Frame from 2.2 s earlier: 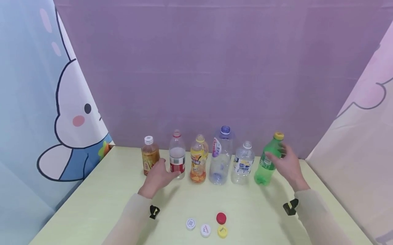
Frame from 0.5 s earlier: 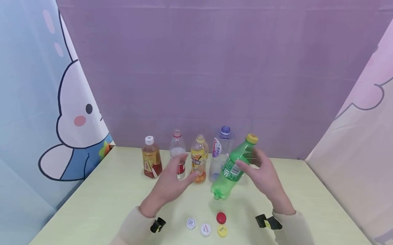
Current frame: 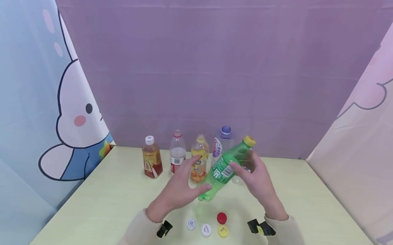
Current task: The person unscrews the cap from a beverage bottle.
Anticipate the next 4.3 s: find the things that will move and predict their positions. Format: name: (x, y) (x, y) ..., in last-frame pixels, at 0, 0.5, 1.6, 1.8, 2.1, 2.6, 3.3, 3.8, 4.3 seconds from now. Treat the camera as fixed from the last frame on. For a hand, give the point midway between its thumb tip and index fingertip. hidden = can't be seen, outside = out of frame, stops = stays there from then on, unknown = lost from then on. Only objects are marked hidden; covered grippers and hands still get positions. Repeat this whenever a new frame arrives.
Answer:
green plastic soda bottle: (223, 170) (218, 169) (210, 168) (208, 168) (210, 172) (210, 176) stops
orange-yellow bottle cap: (249, 141) (246, 144) (241, 151) (239, 153) (243, 163) (242, 168) (241, 169) (239, 166) (240, 169)
left hand: (205, 171) (209, 176) (198, 175) (196, 174) (197, 177) (198, 180) (198, 181) (194, 179) (195, 180)
right hand: (234, 157) (229, 159) (232, 163) (237, 160) (242, 159) (239, 165) (239, 170) (241, 156) (237, 166)

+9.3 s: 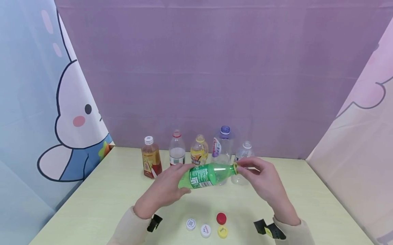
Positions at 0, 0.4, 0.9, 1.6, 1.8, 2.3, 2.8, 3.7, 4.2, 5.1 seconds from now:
green plastic soda bottle: (204, 176) (205, 176) (205, 176) (199, 166) (198, 163) (198, 162) (197, 162) (199, 163) (199, 162) (203, 164)
orange-yellow bottle cap: (236, 168) (237, 168) (237, 168) (237, 168) (233, 170) (218, 185) (211, 197) (206, 209) stops
left hand: (192, 179) (192, 179) (192, 180) (188, 173) (187, 171) (187, 170) (187, 170) (188, 172) (189, 171) (194, 173)
right hand: (236, 166) (236, 168) (237, 169) (235, 168) (230, 172) (216, 187) (207, 201) (202, 214) (202, 209) (211, 165)

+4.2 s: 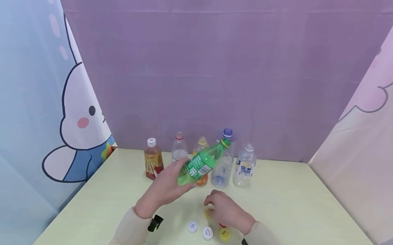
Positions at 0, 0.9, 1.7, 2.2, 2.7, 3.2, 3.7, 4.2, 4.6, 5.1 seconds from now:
green plastic soda bottle: (202, 164) (206, 166) (217, 173) (232, 171) (248, 172) (264, 174) (273, 169) (272, 164) (267, 163) (266, 164)
left hand: (191, 173) (197, 175) (204, 179) (177, 164) (151, 150) (152, 151) (152, 153) (152, 155) stops
right hand: (204, 211) (214, 168) (217, 167) (230, 167) (246, 168) (263, 168) (272, 164) (272, 158) (268, 157) (267, 159)

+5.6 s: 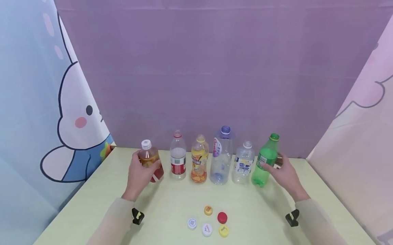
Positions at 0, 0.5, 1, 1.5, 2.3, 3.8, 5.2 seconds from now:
amber-labeled tea bottle: (150, 163) (154, 163) (167, 165) (186, 172) (193, 179) stops
white tea bottle cap: (146, 144) (150, 142) (169, 144) (197, 158) (216, 172) (217, 175) (216, 175)
left hand: (149, 155) (153, 154) (169, 158) (190, 169) (200, 179) (200, 183) (200, 183)
right hand: (269, 157) (278, 150) (257, 152) (238, 158) (218, 168) (214, 176) (214, 175)

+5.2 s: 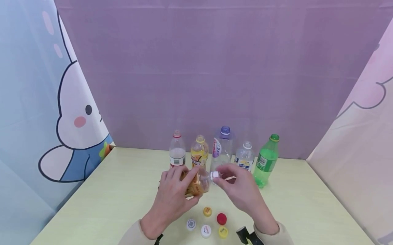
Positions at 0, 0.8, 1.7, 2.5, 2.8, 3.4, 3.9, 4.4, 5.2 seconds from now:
amber-labeled tea bottle: (192, 182) (192, 182) (192, 181) (191, 181) (192, 181) (191, 181) (192, 181) (190, 179) (183, 174)
white tea bottle cap: (216, 176) (216, 177) (215, 176) (215, 175) (215, 176) (215, 175) (216, 177) (219, 173) (223, 186)
left hand: (199, 183) (200, 184) (199, 183) (199, 182) (198, 182) (198, 182) (198, 182) (195, 180) (184, 174)
right hand: (213, 175) (213, 174) (211, 178) (212, 175) (211, 176) (211, 176) (211, 176) (216, 174) (218, 188)

